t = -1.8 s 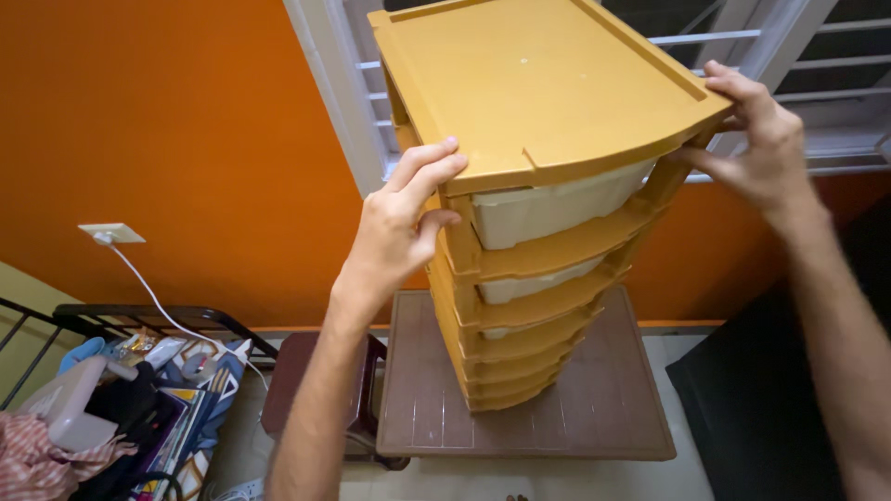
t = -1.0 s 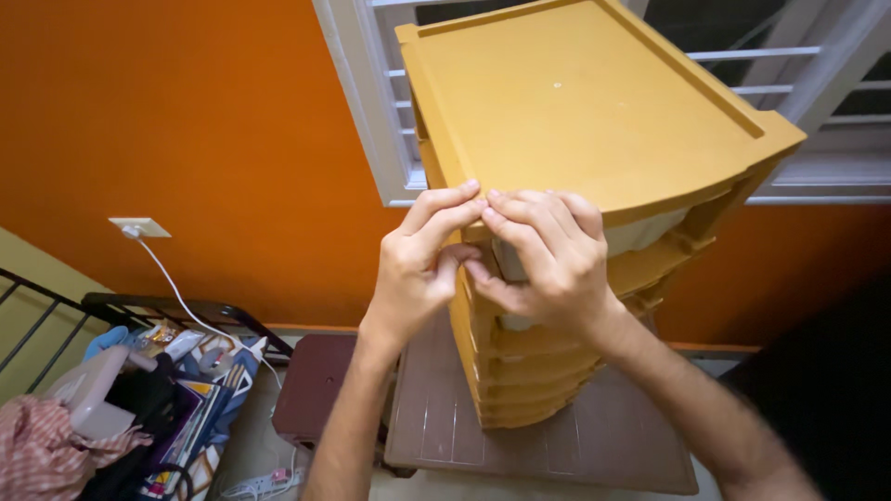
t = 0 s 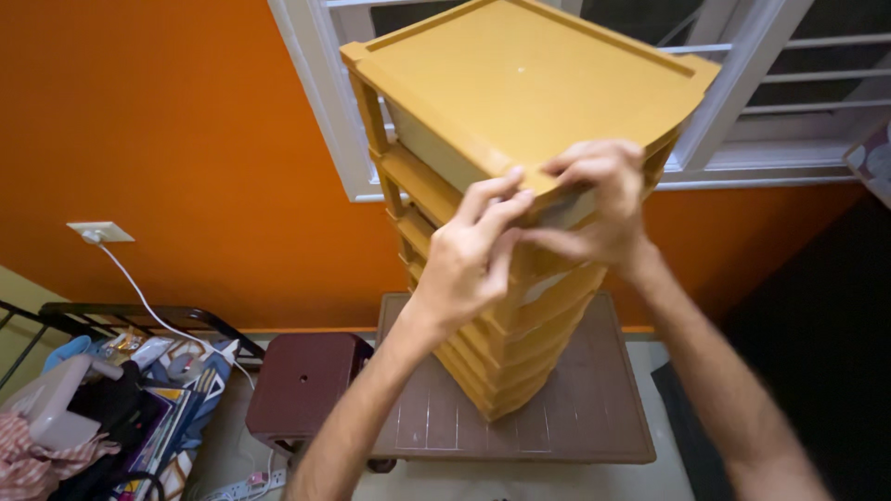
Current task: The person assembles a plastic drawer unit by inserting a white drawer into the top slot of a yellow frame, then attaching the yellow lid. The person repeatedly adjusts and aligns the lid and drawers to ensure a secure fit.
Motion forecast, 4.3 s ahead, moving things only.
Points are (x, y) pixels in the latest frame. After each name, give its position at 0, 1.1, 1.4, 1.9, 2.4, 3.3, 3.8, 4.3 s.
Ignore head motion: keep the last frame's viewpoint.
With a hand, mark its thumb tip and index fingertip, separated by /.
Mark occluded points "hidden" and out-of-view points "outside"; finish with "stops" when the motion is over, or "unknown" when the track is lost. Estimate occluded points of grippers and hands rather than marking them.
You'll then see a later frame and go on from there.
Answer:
yellow plastic drawer tower: (508, 223) (529, 195) (523, 189) (528, 197) (469, 203) (495, 211) (507, 199) (500, 202)
left hand: (507, 232)/(527, 195) (424, 156)/(424, 115) (420, 155)/(416, 125) (464, 186)/(456, 158) (549, 170)/(543, 149) (358, 161)/(378, 114) (406, 177)/(409, 130) (405, 177)/(402, 140)
right hand: (517, 225)/(565, 180) (708, 159)/(723, 119) (703, 151)/(721, 115) (742, 125)/(747, 90) (645, 45)/(630, 26) (584, 187)/(584, 142) (633, 172)/(651, 90) (565, 173)/(597, 108)

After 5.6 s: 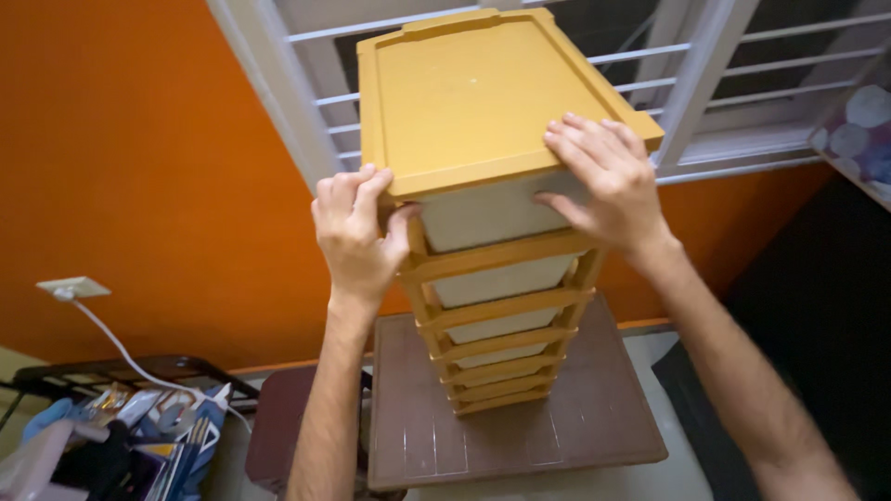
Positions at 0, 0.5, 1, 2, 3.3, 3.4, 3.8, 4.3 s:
left hand: (406, 208)/(385, 174) (397, 193)/(377, 173) (400, 214)/(356, 187) (532, 307)/(494, 271) (470, 296)/(460, 235) (432, 265)/(430, 212) (406, 224)/(411, 207) (435, 240)/(434, 233)
right hand: (543, 196)/(550, 136) (575, 186)/(615, 127) (651, 169)/(603, 158) (640, 161)/(638, 166) (501, 283)/(569, 252) (498, 313)/(566, 299) (520, 303)/(569, 288) (594, 250)/(629, 212)

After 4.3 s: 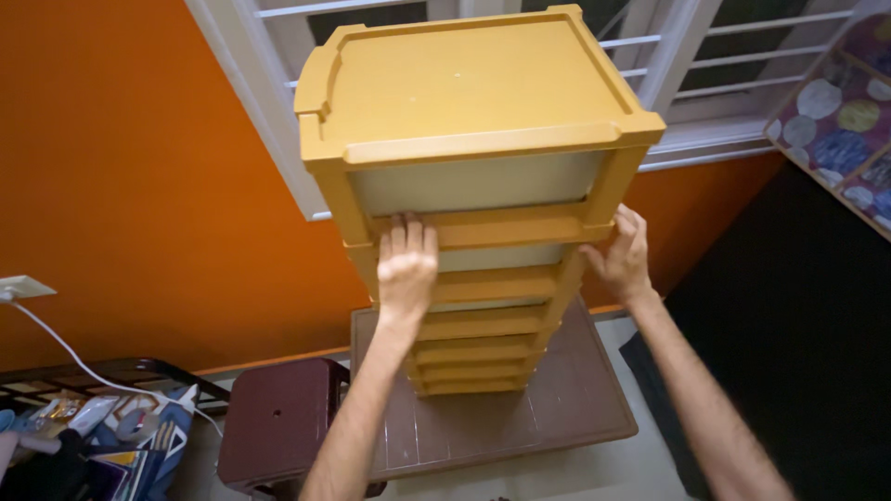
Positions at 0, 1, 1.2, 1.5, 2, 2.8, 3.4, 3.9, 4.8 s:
yellow plastic drawer tower: (473, 216) (475, 200) (489, 203) (489, 214) (479, 213) (483, 242) (489, 272) (484, 279) (465, 255)
left hand: (419, 237)/(418, 229) (425, 244)/(424, 228) (440, 248)/(431, 223) (341, 126)/(320, 87) (329, 164)/(342, 154) (537, 245)/(515, 190) (399, 174)/(371, 149) (439, 249)/(428, 175) (403, 214)/(371, 173)
right hand: (576, 244)/(611, 207) (571, 132)/(586, 105) (570, 140)/(584, 112) (583, 143)/(604, 114) (581, 156)/(616, 130) (640, 93)/(660, 36) (494, 229)/(502, 187) (577, 212)/(598, 152) (601, 163)/(599, 152)

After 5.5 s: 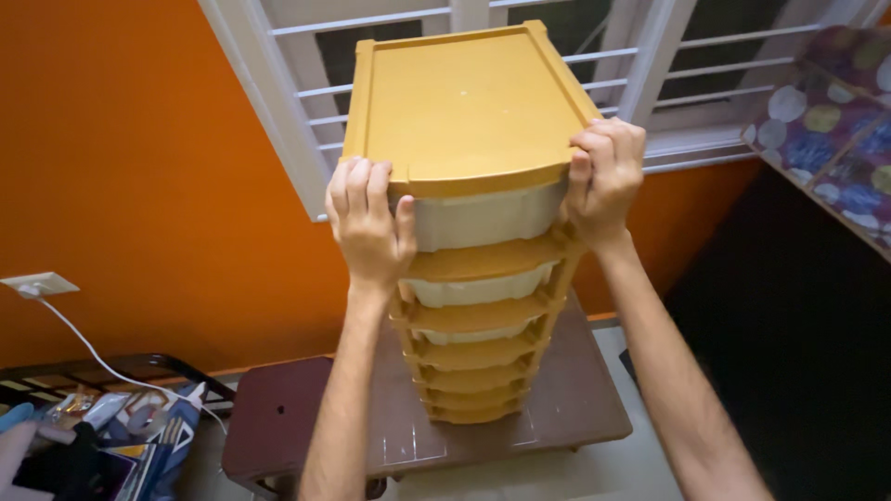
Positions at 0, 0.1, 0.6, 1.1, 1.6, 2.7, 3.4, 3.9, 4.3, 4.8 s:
yellow plastic drawer tower: (473, 237) (474, 238) (494, 250) (489, 246) (488, 245) (476, 248) (476, 247) (478, 246) (482, 252) (480, 263)
left hand: (410, 195)/(386, 166) (413, 196)/(388, 166) (427, 205)/(397, 175) (363, 233)/(386, 242) (363, 239)/(380, 236) (394, 322)/(389, 286) (418, 331)/(387, 304) (416, 335)/(405, 320) (423, 333)/(413, 332) (419, 341)/(411, 331)
right hand: (576, 148)/(578, 142) (576, 143)/(577, 140) (587, 150)/(585, 138) (600, 166)/(567, 171) (594, 173)/(563, 179) (563, 264)/(560, 240) (556, 288)/(568, 266) (546, 297)/(558, 290) (543, 299)/(558, 285) (548, 312)/(560, 304)

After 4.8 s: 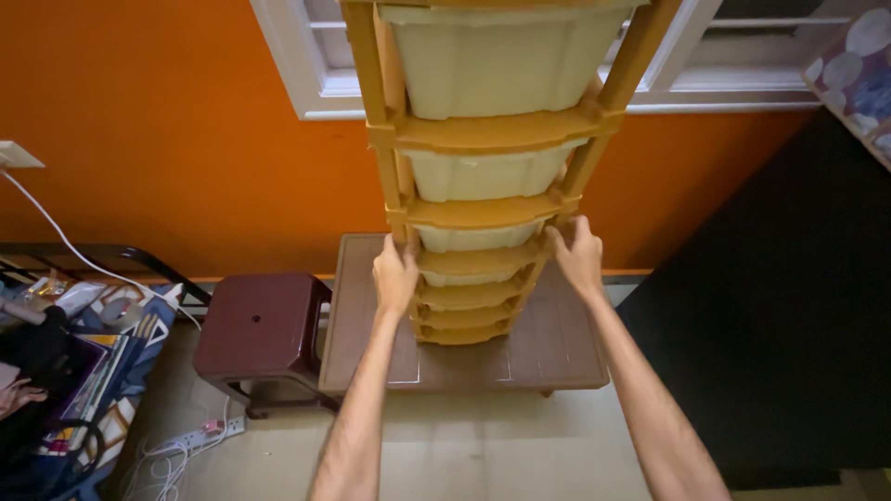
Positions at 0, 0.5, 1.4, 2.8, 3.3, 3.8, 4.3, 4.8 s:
yellow plastic drawer tower: (484, 167) (482, 185) (484, 192) (468, 191) (462, 210) (462, 203) (487, 132) (495, 141)
left hand: (406, 244)/(399, 234) (417, 276)/(403, 270) (415, 281)/(404, 281) (416, 305)/(405, 303) (411, 321)/(398, 311) (413, 331)/(406, 328) (376, 208)/(365, 194) (389, 168)/(378, 128)
right hand: (551, 230)/(566, 223) (534, 264)/(549, 253) (534, 271)/(545, 262) (521, 297)/(533, 291) (515, 309)/(523, 296) (522, 309)/(527, 302) (574, 223)/(588, 213) (580, 129)/(649, 75)

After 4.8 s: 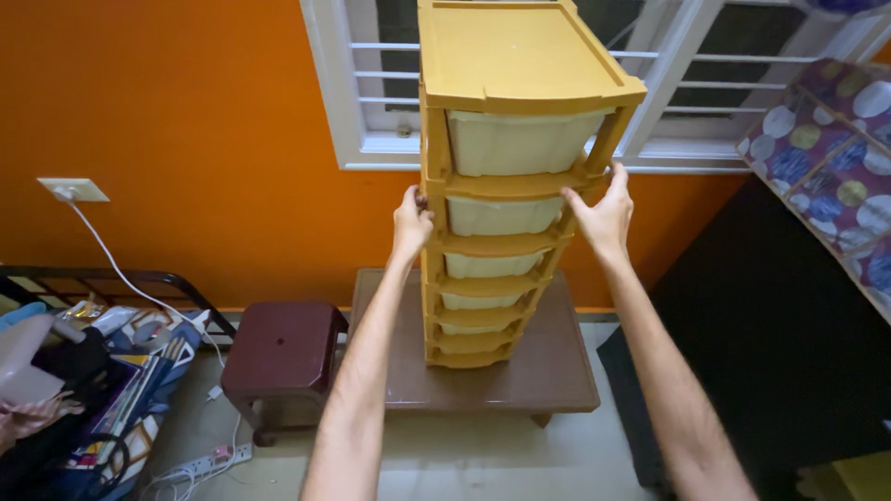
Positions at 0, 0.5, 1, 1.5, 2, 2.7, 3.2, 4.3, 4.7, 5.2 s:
yellow plastic drawer tower: (504, 195) (506, 188) (511, 185) (485, 198) (500, 187) (491, 174) (485, 182) (481, 173) (484, 175) (476, 180)
left hand: (425, 212)/(418, 183) (430, 215)/(430, 185) (453, 228)/(447, 199) (513, 249)/(495, 233) (448, 192)/(445, 184) (373, 86)/(362, 75) (378, 89)/(361, 90) (407, 201)/(388, 203) (409, 206)/(386, 203) (411, 254)/(381, 241)
right hand: (564, 189)/(608, 157) (537, 219)/(618, 171) (548, 208)/(623, 156) (569, 163)/(586, 130) (608, 133)/(606, 137) (533, 162)/(565, 165) (542, 163)/(570, 165) (549, 205)/(571, 209) (551, 207)/(571, 210) (532, 253)/(554, 258)

